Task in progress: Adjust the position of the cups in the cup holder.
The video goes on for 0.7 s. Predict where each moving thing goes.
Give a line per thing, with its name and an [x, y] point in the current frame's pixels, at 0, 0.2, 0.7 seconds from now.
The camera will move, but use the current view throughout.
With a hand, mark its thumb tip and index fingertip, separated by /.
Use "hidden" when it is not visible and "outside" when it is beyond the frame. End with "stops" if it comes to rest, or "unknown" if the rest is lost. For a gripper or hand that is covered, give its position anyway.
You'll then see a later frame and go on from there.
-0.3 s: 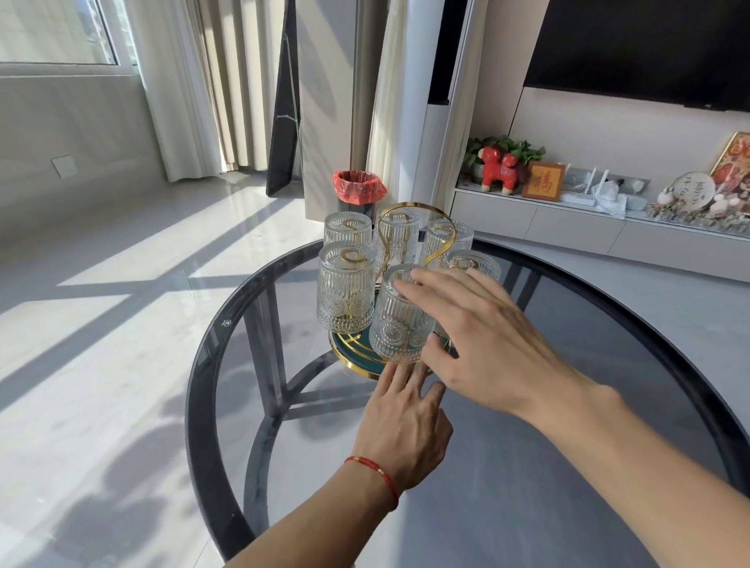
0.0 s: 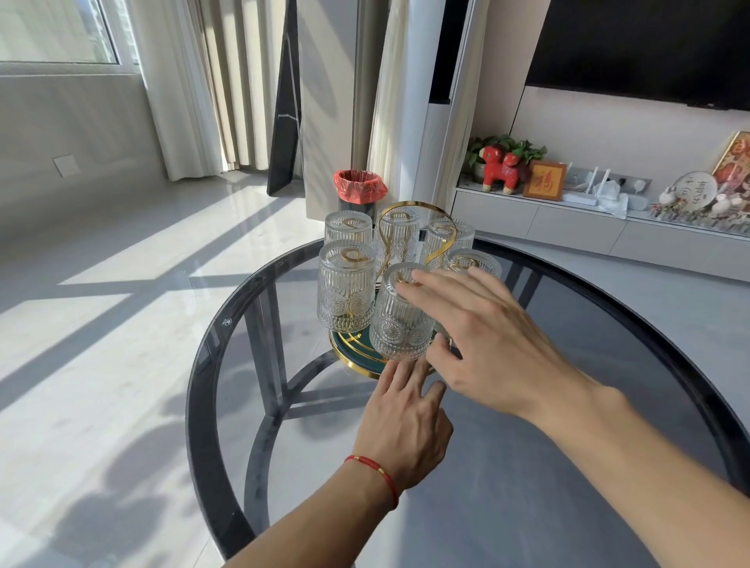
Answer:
right hand: [440, 338]/[403, 288] [439, 327]/[405, 288] [445, 312]/[410, 289]

